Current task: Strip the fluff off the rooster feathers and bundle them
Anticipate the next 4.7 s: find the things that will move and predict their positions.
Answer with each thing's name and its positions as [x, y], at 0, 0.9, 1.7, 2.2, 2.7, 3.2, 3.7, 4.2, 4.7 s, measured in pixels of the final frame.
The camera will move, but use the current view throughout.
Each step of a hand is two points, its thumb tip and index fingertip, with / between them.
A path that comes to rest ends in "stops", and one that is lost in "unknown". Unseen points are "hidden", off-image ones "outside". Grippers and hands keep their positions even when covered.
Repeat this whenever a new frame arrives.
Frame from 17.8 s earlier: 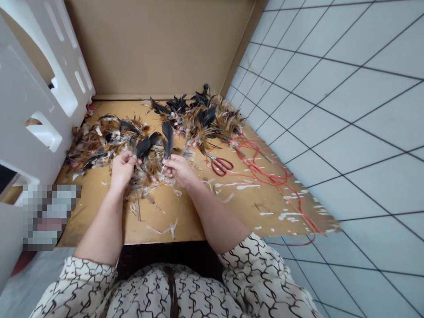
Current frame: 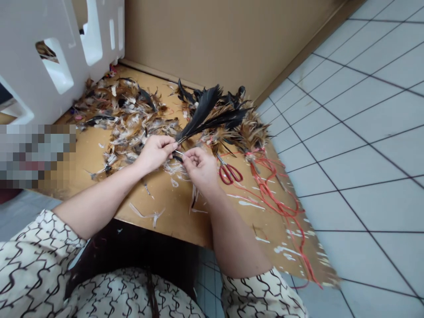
bunch of black feathers: [204, 115] [211, 143] [224, 129] [221, 160] [219, 135] [212, 140] [194, 138] [177, 130] [172, 138]
left hand: [178, 146]/[177, 154] [173, 152]/[171, 160] [186, 160]/[179, 165] [170, 163]/[172, 168] [178, 155]/[174, 162] [173, 153]/[173, 159] [189, 158]/[185, 167] [188, 165]/[177, 163] [182, 165]/[171, 164]
right hand: [182, 156]/[184, 160] [180, 156]/[178, 159] [179, 156]/[181, 161] [181, 161]/[179, 167] [175, 160]/[175, 163] [175, 158]/[173, 164] [188, 151]/[189, 154] [188, 149]/[192, 158] [184, 148]/[187, 158]

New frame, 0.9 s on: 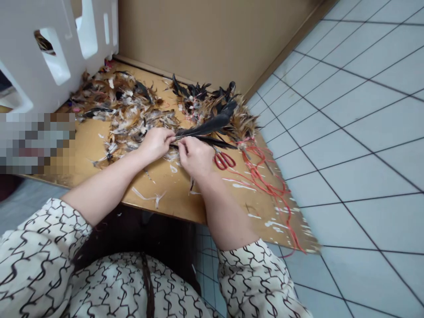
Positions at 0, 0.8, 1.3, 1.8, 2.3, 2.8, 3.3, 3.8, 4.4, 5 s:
bunch of black feathers: [209, 128] [221, 111] [218, 143] [216, 117] [209, 124] [193, 122] [178, 114] [172, 123] [176, 126] [183, 136]
left hand: [173, 139]/[171, 147] [186, 143]/[180, 148] [170, 149]/[172, 154] [178, 140]/[175, 146] [173, 139]/[173, 146] [189, 141]/[185, 151] [188, 148]/[177, 147] [183, 149]/[173, 148] [183, 141]/[173, 142] [188, 144]/[172, 145]
right hand: [180, 142]/[178, 145] [180, 140]/[181, 146] [181, 147]/[179, 153] [176, 144]/[176, 148] [176, 143]/[173, 149] [188, 135]/[189, 138] [188, 132]/[192, 141] [184, 132]/[187, 142] [182, 133]/[186, 144] [175, 140]/[180, 147]

